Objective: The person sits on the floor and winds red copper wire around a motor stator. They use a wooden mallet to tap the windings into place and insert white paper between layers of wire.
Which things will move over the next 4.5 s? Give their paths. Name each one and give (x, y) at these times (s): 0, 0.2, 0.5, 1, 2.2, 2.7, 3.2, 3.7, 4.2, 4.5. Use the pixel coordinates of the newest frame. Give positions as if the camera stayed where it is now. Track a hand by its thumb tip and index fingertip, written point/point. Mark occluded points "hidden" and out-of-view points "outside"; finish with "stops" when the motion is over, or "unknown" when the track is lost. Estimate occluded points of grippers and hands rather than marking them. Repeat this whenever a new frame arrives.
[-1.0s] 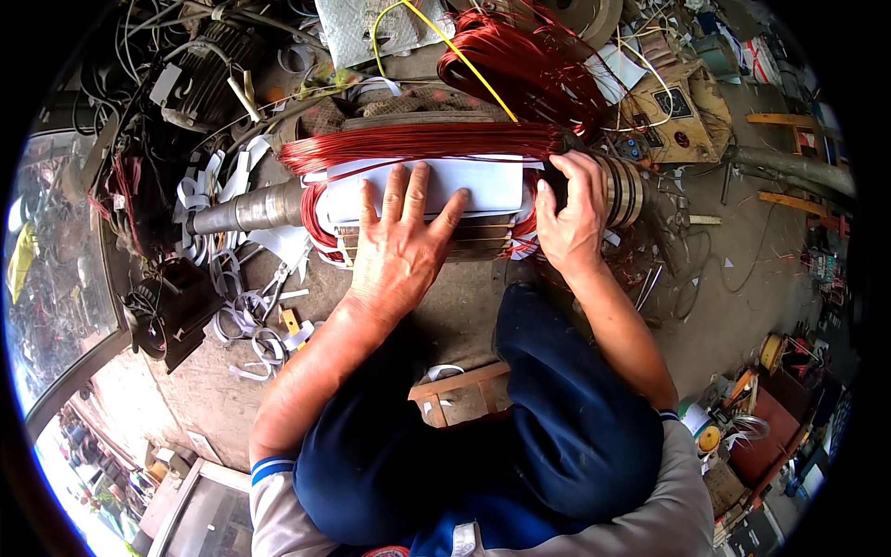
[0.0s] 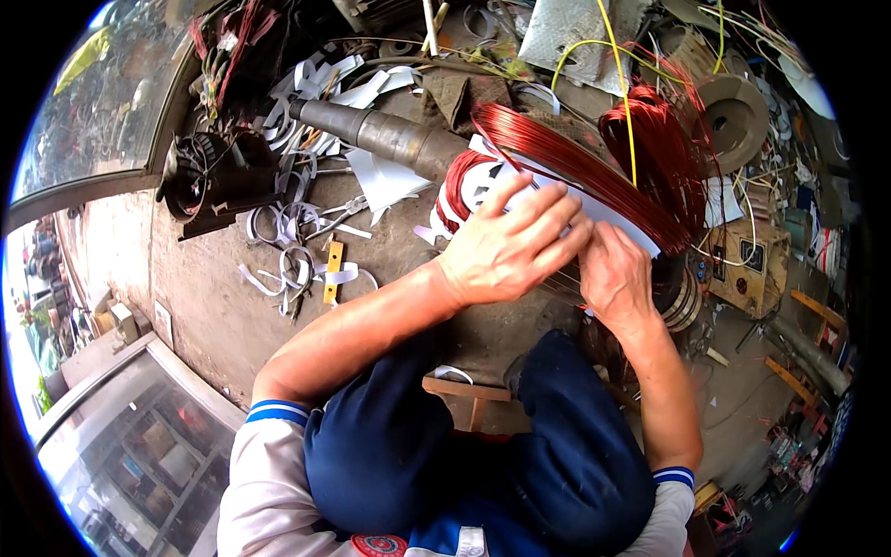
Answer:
red copper wire winding bundle: (578, 167) (567, 173) (565, 173) (560, 173) (572, 188) (569, 201) (513, 140) (523, 110) (524, 111) (516, 107)
left hand: (554, 254)/(577, 228) (518, 224)/(538, 196) (471, 201)/(474, 176) (474, 129)/(472, 119) (465, 195)/(468, 183) (448, 188)/(456, 180) (398, 154)/(404, 142) (397, 146)/(408, 143) stops
right hand: (586, 241)/(579, 213) (586, 246)/(573, 218) (580, 244)/(562, 214) (558, 235)/(530, 202) (577, 260)/(559, 237) (669, 322)/(659, 299) (699, 387)/(708, 372) (586, 412)/(598, 411) (617, 419)/(623, 420) (615, 414)/(625, 406)

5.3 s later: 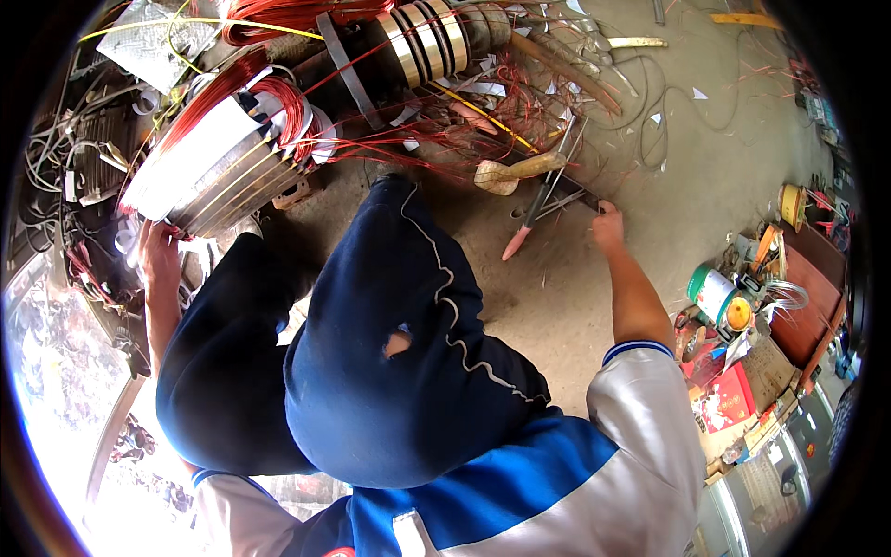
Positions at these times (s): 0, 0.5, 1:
dark flat bar tool: (581, 192) (561, 184) (587, 198)
left hand: (159, 222)/(164, 212) (160, 222)/(166, 220) (169, 206)/(176, 197)
right hand: (594, 215)/(597, 200) (589, 202)/(589, 193) (623, 221)/(630, 208)

